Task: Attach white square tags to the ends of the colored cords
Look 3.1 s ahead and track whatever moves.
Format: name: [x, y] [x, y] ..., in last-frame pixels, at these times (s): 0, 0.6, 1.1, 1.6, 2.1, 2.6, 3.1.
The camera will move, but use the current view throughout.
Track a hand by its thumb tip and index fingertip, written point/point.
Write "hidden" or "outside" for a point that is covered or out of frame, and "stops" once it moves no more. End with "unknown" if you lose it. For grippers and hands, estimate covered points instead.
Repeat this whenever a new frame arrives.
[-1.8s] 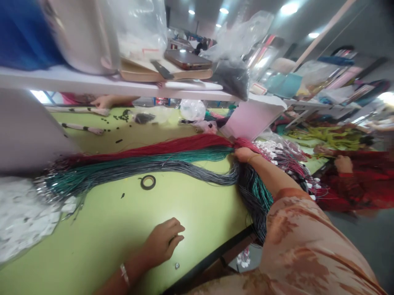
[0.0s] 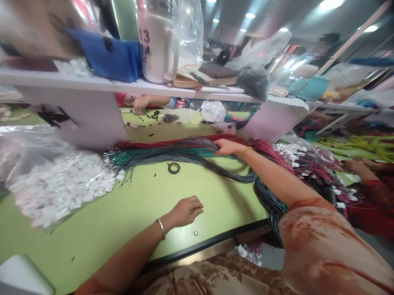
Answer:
bunch of gray cords: [198, 145] [202, 180] [193, 191] [177, 202] [180, 206] [173, 208] [188, 206]
left hand: [202, 210]/[204, 211] [176, 155]/[182, 159] [142, 155]/[145, 158] [138, 163]/[142, 167] [133, 163]/[132, 173] [116, 177]/[122, 195] [116, 174]/[125, 191]
right hand: [216, 153]/[213, 149] [211, 192]/[200, 174] [198, 199]/[198, 193] [161, 213]/[163, 205] [135, 165]/[128, 148] [133, 159]/[129, 144] [217, 209]/[214, 205]

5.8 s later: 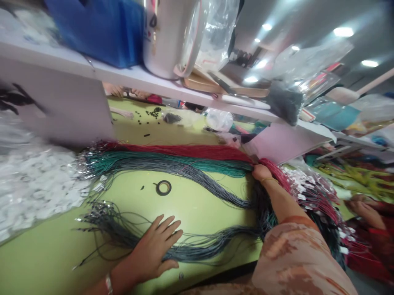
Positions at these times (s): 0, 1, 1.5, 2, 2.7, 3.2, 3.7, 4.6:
bunch of gray cords: [185, 252] [174, 265] [174, 265] [174, 265] [186, 262] [188, 254] stops
bunch of green cords: [212, 164] [194, 167] [195, 174] [182, 152] [185, 207] [184, 217] [182, 245] [180, 243]
left hand: [176, 267]/[184, 234] [164, 222]/[166, 197] [146, 170]/[143, 157] [145, 160]/[140, 148] [161, 277]/[166, 253] [163, 271]/[158, 233] [139, 223]/[132, 213] [143, 240]/[132, 232]
right hand: [256, 172]/[255, 172] [130, 150]/[137, 154] [120, 144]/[132, 152] [153, 99]/[156, 123] [128, 215]/[136, 212] [170, 231]/[176, 226] [187, 196]/[183, 189] [122, 201]/[122, 194]

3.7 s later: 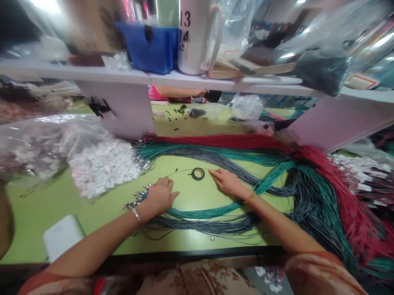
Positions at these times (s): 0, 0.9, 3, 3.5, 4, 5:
bunch of green cords: [212, 213] [210, 211] [223, 200] [218, 206] stops
bunch of red cords: hidden hidden [225, 143] [223, 143] [221, 142] [212, 140]
left hand: [177, 192]/[171, 186] [181, 204]/[172, 199] [197, 220]/[204, 200] [198, 220]/[203, 200] [199, 225]/[202, 202] [180, 152]/[175, 140]
right hand: [215, 178]/[211, 172] [164, 177]/[163, 172] [290, 154]/[291, 153] [261, 149]/[263, 148] unknown

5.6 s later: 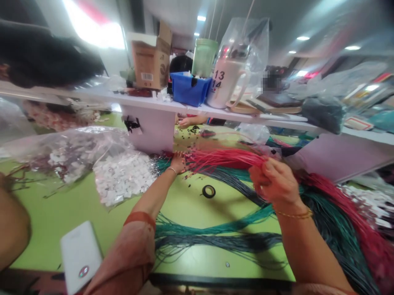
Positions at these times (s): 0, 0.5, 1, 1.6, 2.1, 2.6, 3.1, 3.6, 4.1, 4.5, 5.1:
bunch of gray cords: [228, 243] [228, 243] [228, 243] [238, 208] [239, 228] [241, 232] stops
bunch of green cords: [225, 229] [225, 229] [225, 229] [243, 209] [236, 221] stops
bunch of red cords: [249, 161] [235, 213] [238, 219] [237, 196] [232, 197] [231, 201] [227, 202] [225, 204] [230, 213] stops
right hand: [254, 165]/[254, 176] [205, 217]/[207, 216] [217, 250]/[209, 222] [244, 212]/[244, 202] [262, 234]/[256, 229] [218, 209]/[213, 203] [191, 195]/[192, 195] [193, 189]/[196, 190] [192, 194]/[192, 192] [177, 215]/[178, 215] [174, 208]/[176, 212]

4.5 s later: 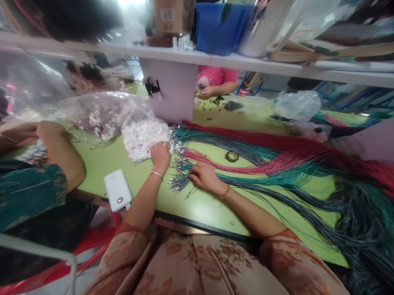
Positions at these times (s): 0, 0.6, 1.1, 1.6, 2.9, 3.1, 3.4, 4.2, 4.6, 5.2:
white square tag: hidden [174, 143] [185, 155] [189, 156] [183, 157] [184, 159] [185, 159] stops
left hand: [168, 147]/[169, 145] [175, 144]/[175, 141] [186, 153]/[185, 150] [189, 158]/[190, 154] [184, 157]/[186, 154] [184, 158]/[185, 155] [186, 157]/[187, 155] [188, 159]/[189, 156] [189, 157]/[189, 153] [188, 156]/[187, 153]
right hand: [191, 176]/[191, 176] [187, 169]/[190, 173] [197, 157]/[197, 160] [197, 160]/[197, 160] [199, 151]/[198, 152] [200, 151]/[200, 154] [199, 154]/[200, 156] [202, 149]/[201, 151] [192, 143]/[193, 145] [196, 150]/[195, 151]

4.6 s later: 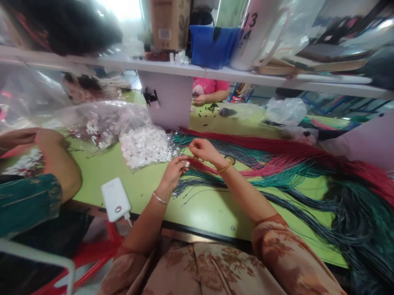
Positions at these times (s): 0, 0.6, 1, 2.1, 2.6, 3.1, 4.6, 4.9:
left hand: [188, 163]/[188, 159] [187, 161]/[186, 159] [188, 164]/[188, 162] [184, 158]/[179, 151] [185, 158]/[182, 154] [184, 157]/[184, 157] stops
right hand: [191, 149]/[192, 150] [195, 155]/[194, 156] [198, 157]/[199, 157] [198, 160]/[198, 160] [187, 158]/[189, 161] [192, 162]/[196, 165] [196, 158]/[197, 161] [193, 162]/[198, 167]

